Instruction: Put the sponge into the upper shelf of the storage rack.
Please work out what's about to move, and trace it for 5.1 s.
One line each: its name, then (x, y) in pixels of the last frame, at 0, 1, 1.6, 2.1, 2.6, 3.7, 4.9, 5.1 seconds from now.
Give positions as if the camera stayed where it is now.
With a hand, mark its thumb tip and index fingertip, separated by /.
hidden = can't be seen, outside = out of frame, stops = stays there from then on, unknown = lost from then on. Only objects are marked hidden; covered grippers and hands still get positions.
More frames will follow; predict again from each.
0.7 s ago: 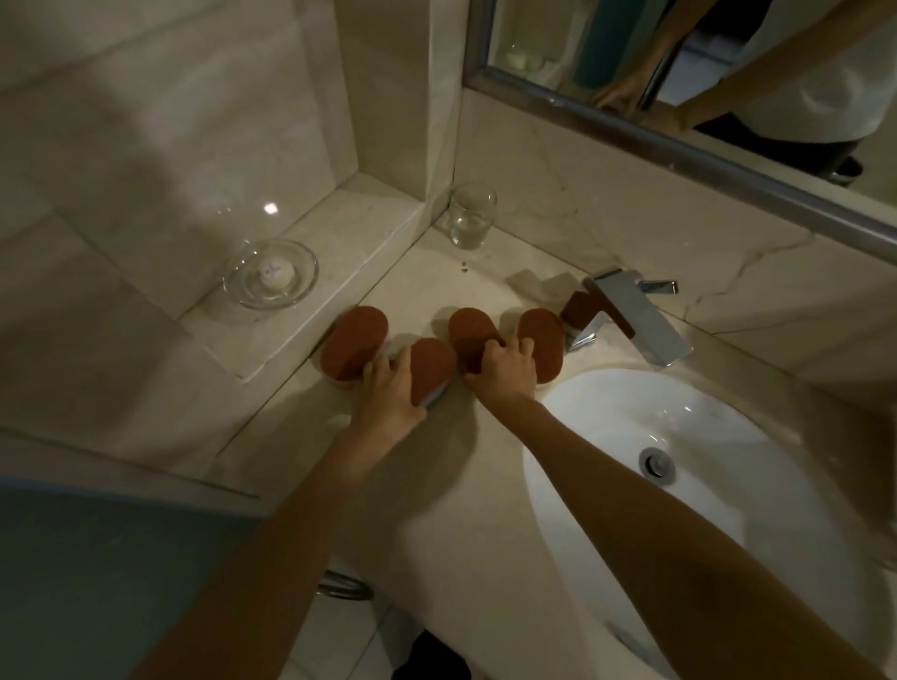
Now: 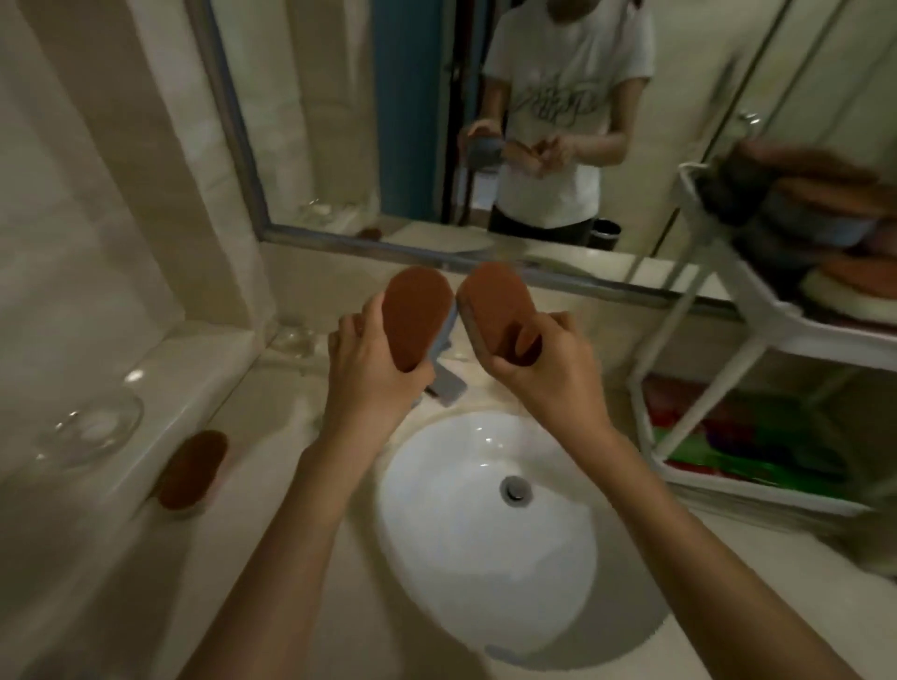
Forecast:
blue sponge with brown top: (419, 317) outside outside outside outside outside outside hidden
oval sponge with brown top: (498, 311) outside outside outside hidden outside stops
left hand: (430, 357)/(382, 279) outside/(887, 113) outside/(873, 139) outside/(880, 132) outside outside outside outside
right hand: (487, 354)/(514, 347) outside outside outside outside outside outside outside

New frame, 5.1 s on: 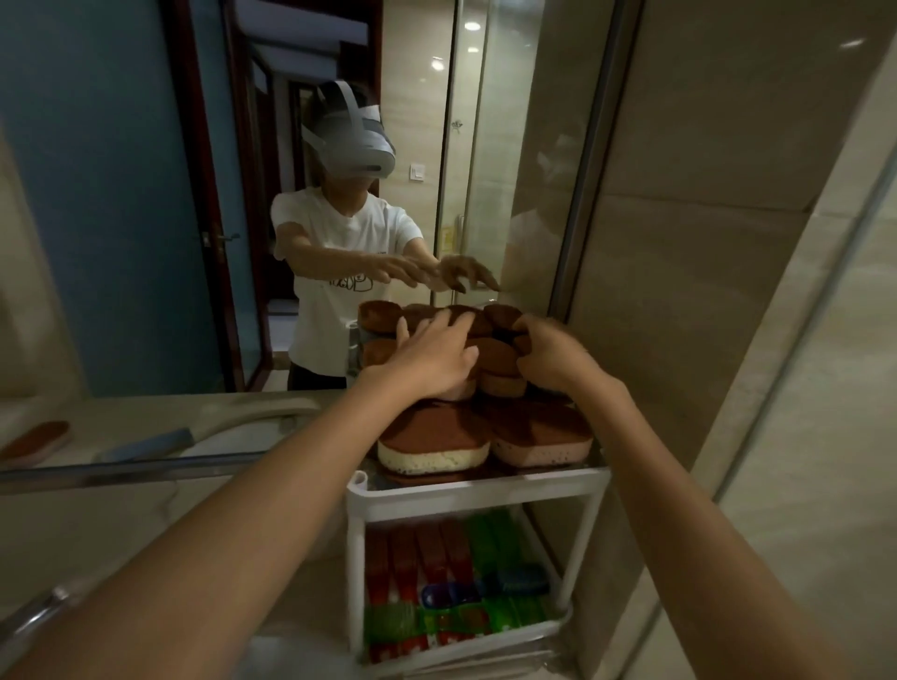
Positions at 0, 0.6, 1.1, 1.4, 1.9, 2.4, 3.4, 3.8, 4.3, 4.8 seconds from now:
pink sponge with brown top: hidden outside outside outside outside outside (440, 400) (441, 413) (449, 408) (447, 415)
yellow sponge with brown top: hidden outside outside outside outside outside (544, 397) (526, 405) (539, 395) (532, 406)
left hand: (476, 340)/(471, 305) outside outside outside outside outside (439, 416)/(430, 358) (440, 449)/(431, 374) (437, 447)/(445, 363) (434, 453)/(441, 371)
right hand: (513, 359)/(511, 328) outside outside outside outside outside (569, 394)/(525, 344) (525, 421)/(507, 373) (551, 432)/(518, 359) (540, 436)/(508, 371)

